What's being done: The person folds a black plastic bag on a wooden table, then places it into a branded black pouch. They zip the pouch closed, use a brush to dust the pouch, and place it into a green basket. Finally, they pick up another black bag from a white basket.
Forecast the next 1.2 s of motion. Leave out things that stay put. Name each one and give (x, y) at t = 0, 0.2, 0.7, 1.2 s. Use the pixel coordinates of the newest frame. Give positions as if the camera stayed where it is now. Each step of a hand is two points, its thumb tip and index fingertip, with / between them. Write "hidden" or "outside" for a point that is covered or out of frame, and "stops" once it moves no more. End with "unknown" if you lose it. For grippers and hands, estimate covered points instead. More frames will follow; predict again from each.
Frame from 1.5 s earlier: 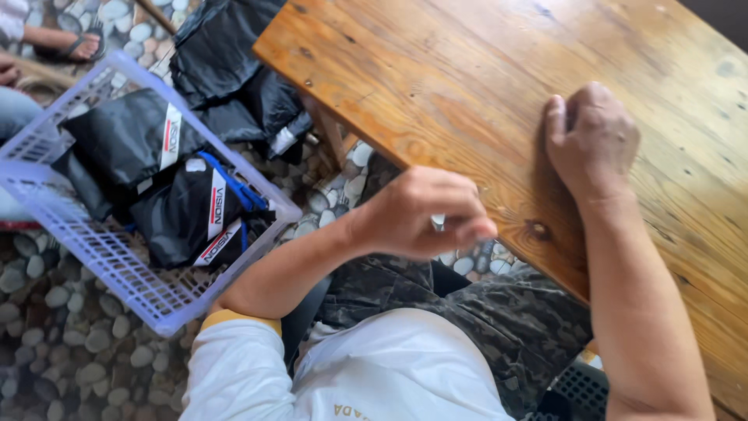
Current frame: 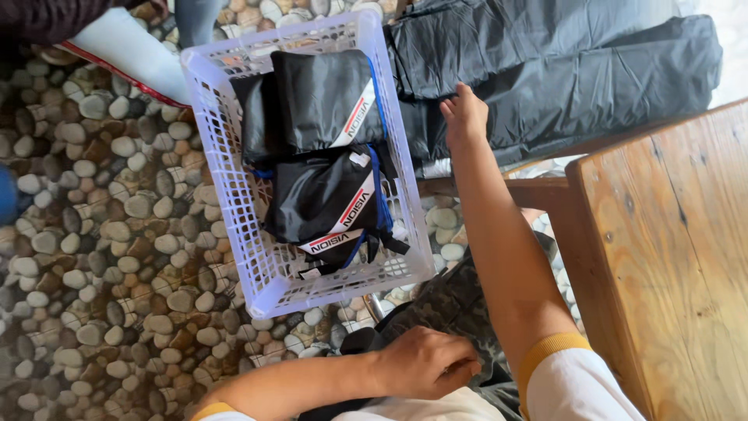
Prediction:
long folded black plastic bag: (526, 35) (526, 35) (527, 15) (587, 2)
left hand: (474, 371)/(464, 370) (467, 382)/(458, 368) (468, 346)/(464, 345) (515, 94)/(456, 67)
right hand: (461, 86)/(457, 91) (460, 84)/(459, 91) (460, 68)/(461, 70) (488, 62)/(488, 66)

